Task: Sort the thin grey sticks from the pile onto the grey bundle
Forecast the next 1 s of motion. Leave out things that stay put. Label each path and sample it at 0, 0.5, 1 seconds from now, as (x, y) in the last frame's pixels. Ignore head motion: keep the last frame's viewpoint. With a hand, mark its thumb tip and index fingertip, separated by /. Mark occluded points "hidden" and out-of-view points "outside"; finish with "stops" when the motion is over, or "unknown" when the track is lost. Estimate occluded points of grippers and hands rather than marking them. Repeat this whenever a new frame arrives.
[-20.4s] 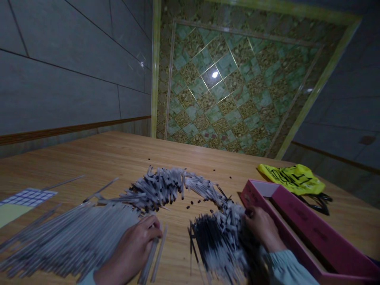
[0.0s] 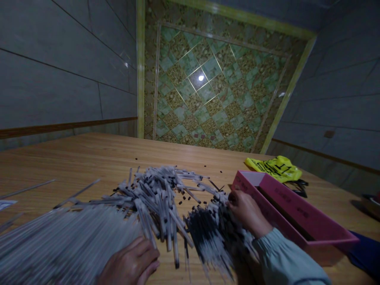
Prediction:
left hand: (155, 260)/(158, 269) (152, 261)/(156, 270) (148, 237)/(155, 241)
right hand: (231, 202)/(230, 201) (193, 235)/(189, 238) (150, 284)/(150, 272)

